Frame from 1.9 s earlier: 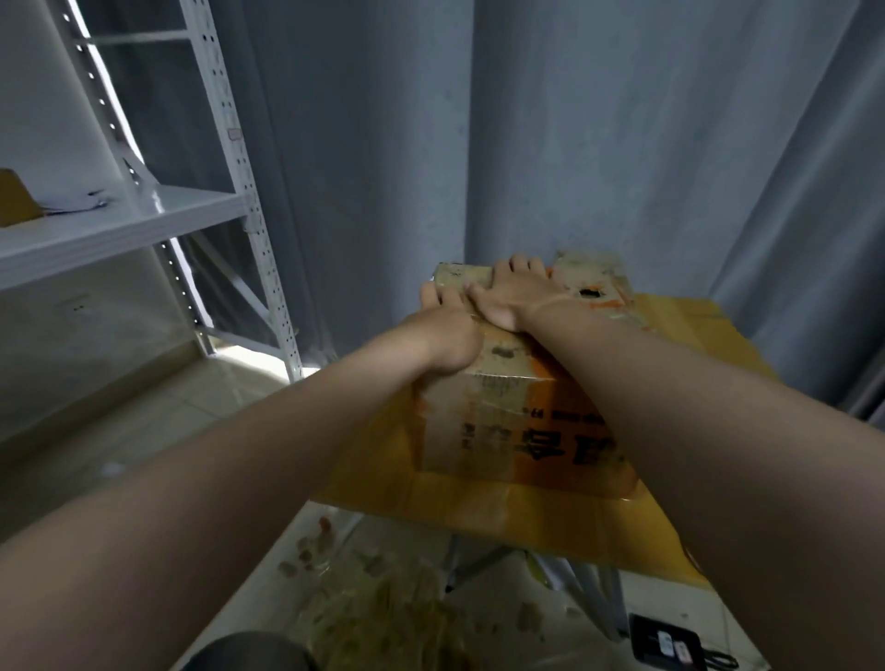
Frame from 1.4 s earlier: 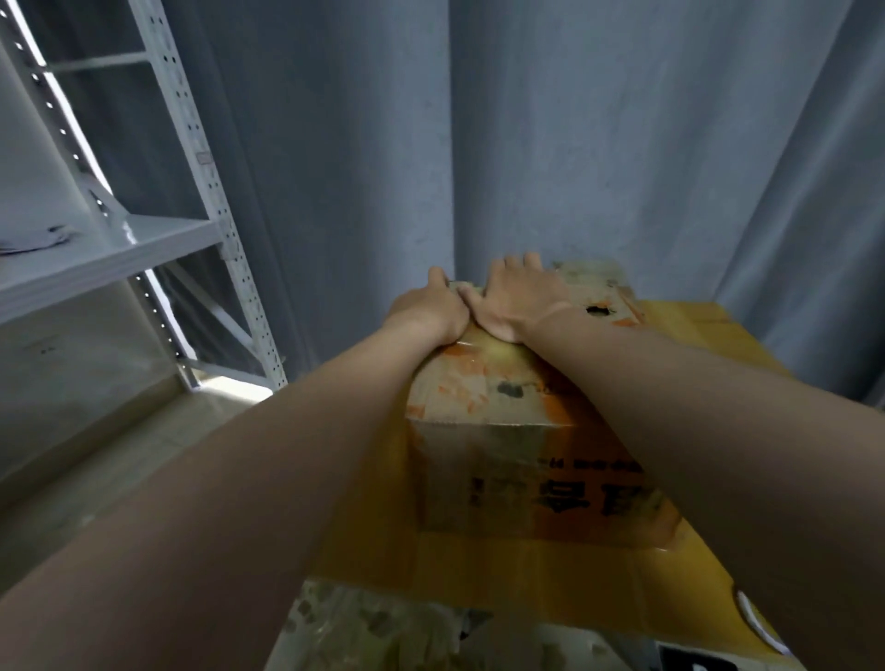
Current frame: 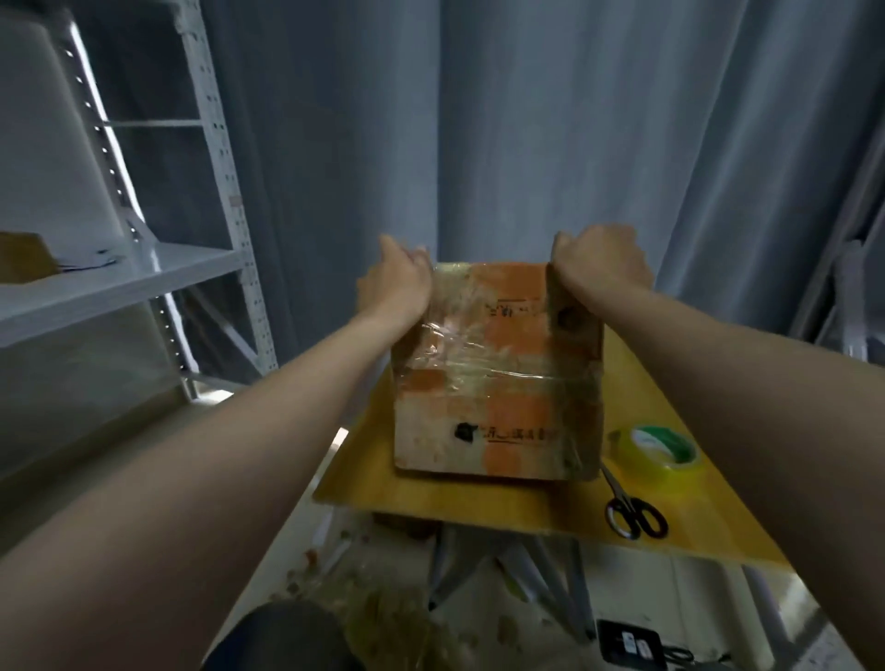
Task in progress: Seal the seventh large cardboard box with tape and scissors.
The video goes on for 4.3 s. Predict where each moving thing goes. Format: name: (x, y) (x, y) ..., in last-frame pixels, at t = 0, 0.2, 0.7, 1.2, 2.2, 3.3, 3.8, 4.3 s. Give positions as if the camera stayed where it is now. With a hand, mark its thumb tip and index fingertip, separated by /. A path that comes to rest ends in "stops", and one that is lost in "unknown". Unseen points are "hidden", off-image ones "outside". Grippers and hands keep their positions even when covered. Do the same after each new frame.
large orange-printed cardboard box: (498, 371) (506, 385) (506, 392) (500, 394) (500, 392) (484, 444) (487, 439) (486, 435)
left hand: (414, 246)/(401, 259) (425, 279)/(410, 280) (425, 288)/(405, 291) (453, 249)/(435, 270) (434, 266)/(421, 295) (395, 381)/(398, 392) (446, 341)/(428, 328) (428, 321)/(421, 329)
right hand: (574, 232)/(600, 242) (580, 261)/(620, 247) (424, 275)/(456, 270) (433, 290)/(450, 264) (486, 273)/(501, 271) (456, 336)/(475, 335) (446, 370)/(453, 350) (449, 331)/(461, 330)

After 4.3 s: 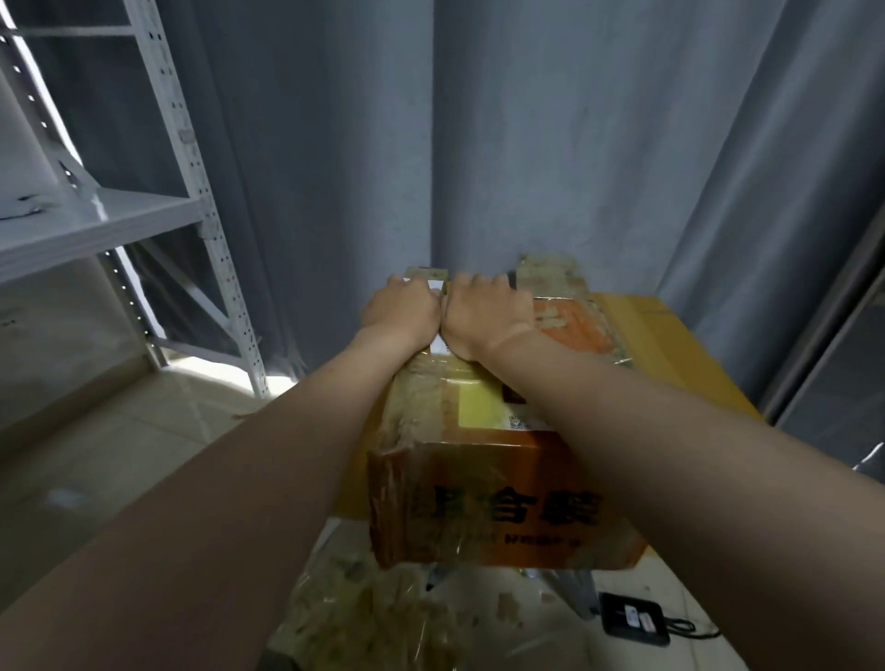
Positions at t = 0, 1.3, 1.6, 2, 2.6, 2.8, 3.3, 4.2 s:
large orange-printed cardboard box: (498, 422) (542, 358) (555, 375) (569, 413) (541, 395) (539, 393) (553, 389) (489, 435)
left hand: (426, 286)/(418, 295) (416, 203)/(410, 236) (408, 219)/(427, 217) (474, 256)/(472, 250) (462, 216)/(449, 246) (457, 222)/(440, 234) (437, 222)/(434, 244) (397, 382)/(393, 385)
right hand: (454, 299)/(467, 297) (598, 179)/(631, 192) (667, 198)/(708, 188) (525, 211)/(550, 202) (497, 227)/(501, 252) (509, 228)/(511, 232) (605, 237)/(636, 252) (593, 378)/(605, 395)

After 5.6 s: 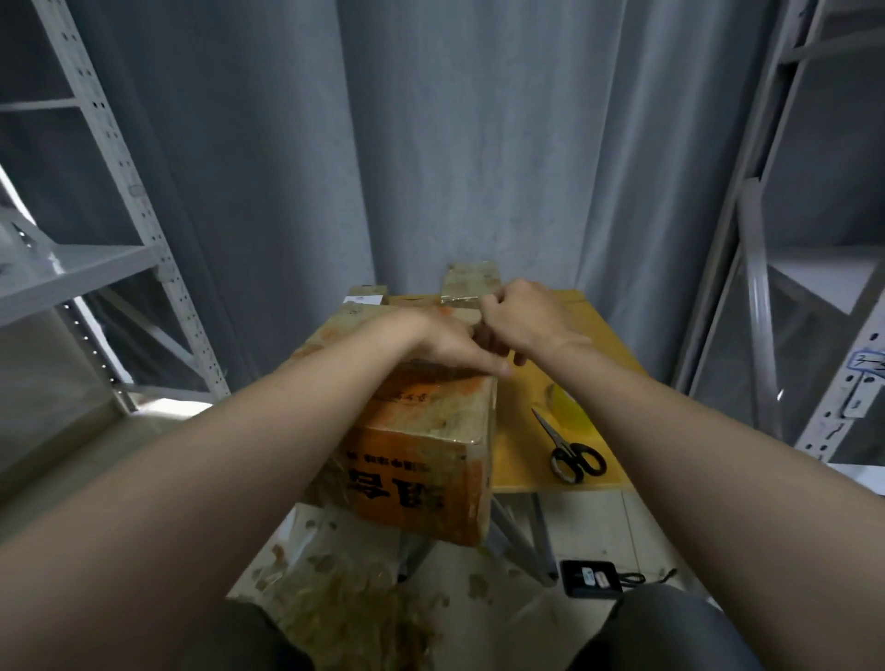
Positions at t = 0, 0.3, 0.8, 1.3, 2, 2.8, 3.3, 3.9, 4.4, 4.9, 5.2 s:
large orange-printed cardboard box: (408, 422) (402, 432) (374, 396) (371, 395) (338, 404) (332, 397) stops
roll of yellowish clear tape: (568, 408) (568, 408) (568, 408) (565, 391) (408, 302) (326, 332) (259, 380) (244, 527) (273, 538) (286, 516) (282, 522)
left hand: (507, 367)/(482, 343) (457, 425)/(474, 370) (350, 423)/(409, 367) (336, 417)/(390, 382) (284, 358)/(316, 351) (377, 320)/(379, 300) (336, 332)/(343, 325) (321, 366)/(339, 420) (335, 424)/(340, 468) (342, 420)/(339, 465) (351, 425)/(351, 459)
right hand: (489, 300)/(493, 326) (451, 332)/(443, 322) (507, 330)/(505, 345) (580, 399)/(572, 408) (410, 278)/(418, 289) (370, 248)/(383, 259) (348, 271)/(362, 287) (354, 282)/(370, 302) (375, 320)/(390, 336) (379, 323)/(398, 338) (388, 340)/(414, 310)

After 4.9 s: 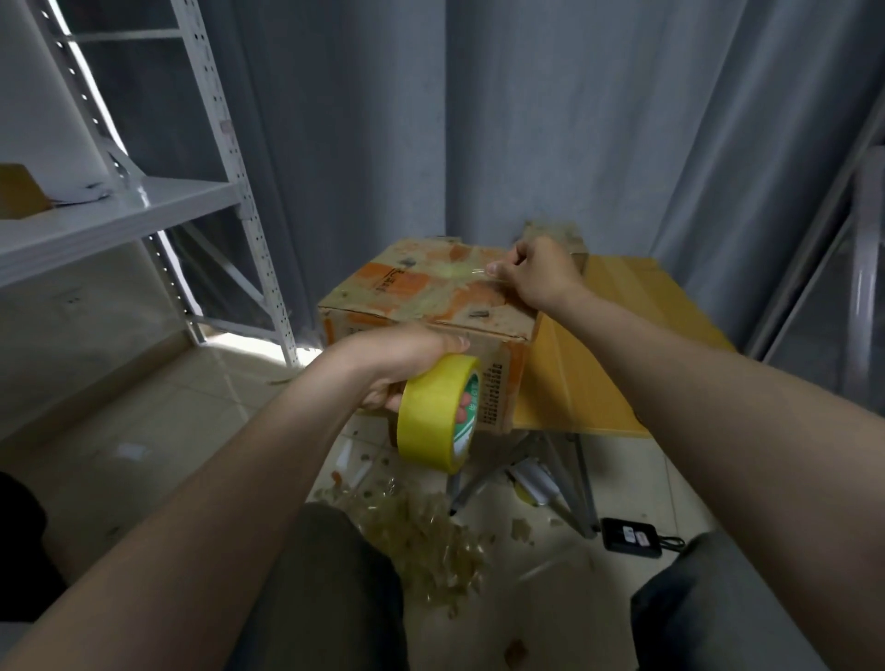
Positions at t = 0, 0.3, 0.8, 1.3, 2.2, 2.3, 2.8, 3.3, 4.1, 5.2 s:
roll of yellowish clear tape: (440, 411) (443, 415) (482, 409) (473, 431) (474, 424) (474, 424) (475, 425) (475, 427) (474, 428) (500, 467)
black-handled scissors: (650, 410) (650, 410) hidden hidden (645, 400) (643, 399) (569, 357) (569, 378) (551, 375) (639, 393)
left hand: (467, 342)/(462, 383) (471, 349)/(464, 382) (502, 349)/(498, 370) (488, 360)/(487, 379) (484, 370)/(494, 376) (484, 371)/(494, 374) (487, 373)/(490, 373) (484, 373)/(487, 375) (485, 378)/(490, 380) (533, 421)/(539, 438)
right hand: (487, 263)/(505, 278) (493, 280)/(518, 254) (443, 284)/(485, 271) (443, 284)/(477, 266) (647, 411)/(671, 411) (645, 407)/(668, 406) (569, 390)/(571, 382) (571, 402)/(583, 398) (542, 394)/(567, 385) (630, 396)/(657, 405)

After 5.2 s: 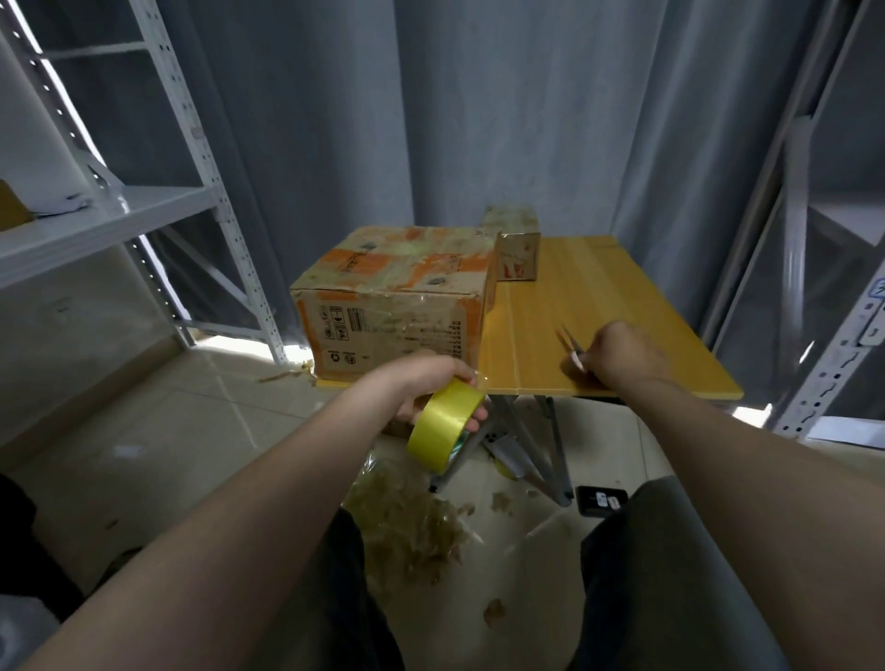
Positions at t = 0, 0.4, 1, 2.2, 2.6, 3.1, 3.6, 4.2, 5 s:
roll of yellowish clear tape: (445, 425) (451, 430) (446, 438) (424, 361) (430, 351) (420, 389) (439, 387) (433, 378) (433, 391)
left hand: (473, 382)/(479, 397) (477, 382)/(481, 405) (477, 387)/(476, 411) (436, 303)/(441, 303) (430, 293)/(439, 293) (434, 337)/(440, 330) (438, 321)/(443, 343) (438, 309)/(432, 337) (446, 323)/(429, 356)
right hand: (570, 358)/(594, 365) (490, 240)/(501, 262) (410, 334)/(414, 265) (433, 291)/(443, 304) (435, 241)/(447, 256) (433, 222)/(445, 235) (453, 199)/(474, 212) (456, 243)/(468, 253) (411, 261)/(447, 249)

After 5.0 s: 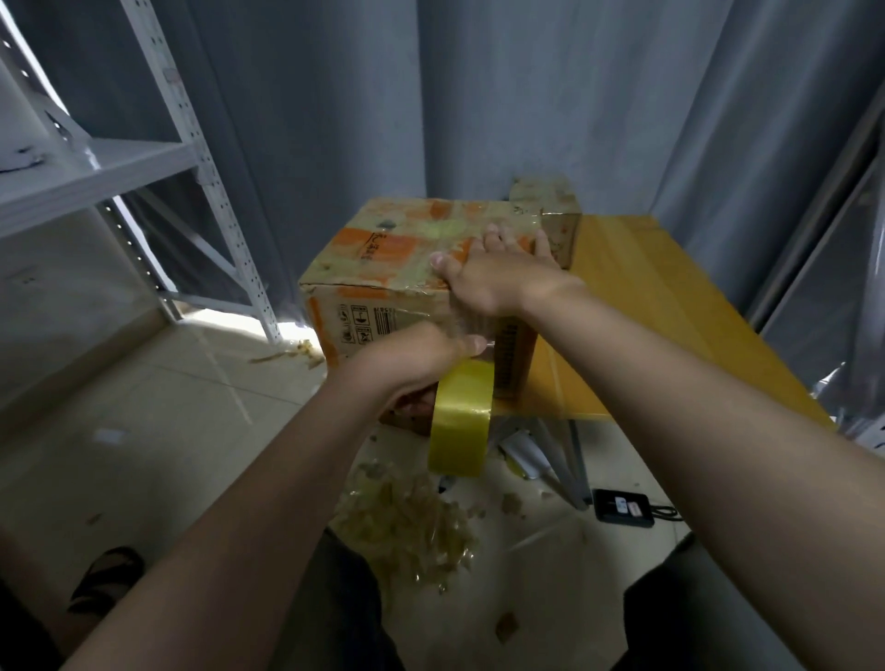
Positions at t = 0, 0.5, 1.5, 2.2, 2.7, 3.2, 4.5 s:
large orange-printed cardboard box: (419, 291) (428, 306) (452, 255) (469, 270) (459, 251) (455, 253) (455, 258)
roll of yellowish clear tape: (462, 418) (455, 408) (527, 137) (527, 137) (519, 72) (526, 73) (533, 250)
left hand: (481, 334)/(457, 372) (462, 328)/(399, 358) (399, 198)/(338, 173) (417, 148)/(413, 156) (499, 154)/(475, 155) (487, 154)/(484, 154) (473, 161)/(480, 148)
right hand: (437, 251)/(478, 234) (549, 255)/(546, 250) (599, 155)/(594, 131) (505, 119)/(511, 129) (510, 128)/(514, 135) (521, 81)/(528, 128) (535, 240)/(516, 260)

